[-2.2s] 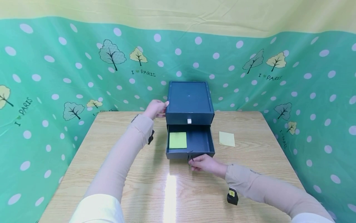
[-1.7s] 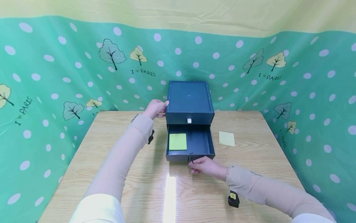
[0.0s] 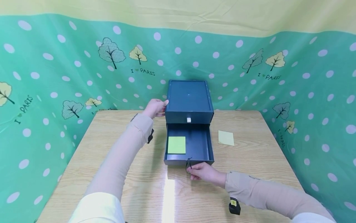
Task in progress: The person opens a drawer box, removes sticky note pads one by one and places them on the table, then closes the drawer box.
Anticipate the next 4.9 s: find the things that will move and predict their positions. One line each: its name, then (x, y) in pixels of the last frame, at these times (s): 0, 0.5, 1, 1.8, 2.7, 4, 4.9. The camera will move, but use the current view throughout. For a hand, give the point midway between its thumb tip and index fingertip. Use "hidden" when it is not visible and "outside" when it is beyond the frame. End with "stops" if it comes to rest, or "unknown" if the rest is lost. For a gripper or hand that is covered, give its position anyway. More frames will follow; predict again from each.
right hand: (186, 173) (187, 178) (188, 179) (183, 160) (180, 141) stops

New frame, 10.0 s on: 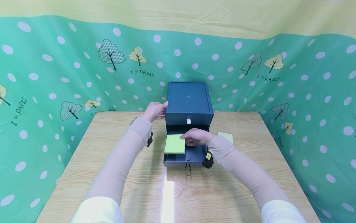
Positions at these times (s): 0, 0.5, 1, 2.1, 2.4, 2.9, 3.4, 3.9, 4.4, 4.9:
green sticky note pad: (175, 144) (175, 142) (177, 140) (191, 137) (194, 137) (197, 137) (200, 138) (204, 139) (208, 138) (213, 138)
right hand: (178, 140) (178, 137) (179, 135) (193, 132) (194, 133) (199, 132) (202, 132) (206, 134) (210, 134) (215, 134)

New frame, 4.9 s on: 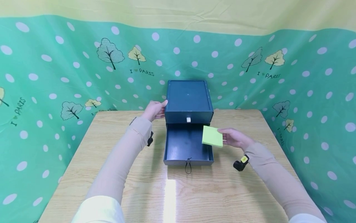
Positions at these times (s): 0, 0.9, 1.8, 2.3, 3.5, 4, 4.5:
green sticky note pad: (212, 136) (225, 139) (227, 148) (227, 151) (227, 155) stops
right hand: (215, 132) (228, 137) (230, 146) (231, 148) (233, 152) stops

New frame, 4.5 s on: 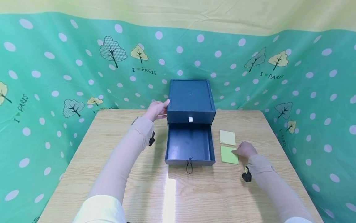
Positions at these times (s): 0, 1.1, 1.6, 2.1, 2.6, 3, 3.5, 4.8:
right hand: (235, 154) (238, 152) (234, 149) (228, 146) (220, 142) (216, 139) (209, 135) (194, 169)

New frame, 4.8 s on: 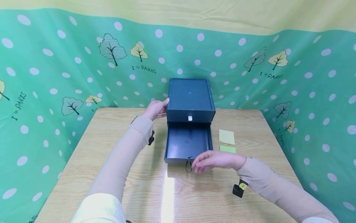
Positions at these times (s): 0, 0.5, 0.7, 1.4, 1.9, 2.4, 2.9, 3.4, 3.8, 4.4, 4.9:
dark blue drawer with black pull loop: (190, 146) (190, 146) (190, 146) (190, 146) (190, 146) (190, 146) (189, 146) (189, 145) (190, 144) (190, 140) (190, 135)
right hand: (193, 168) (193, 176) (193, 177) (186, 171) (187, 169) (187, 169) (186, 170) (186, 169) (187, 166) (188, 160) (187, 153)

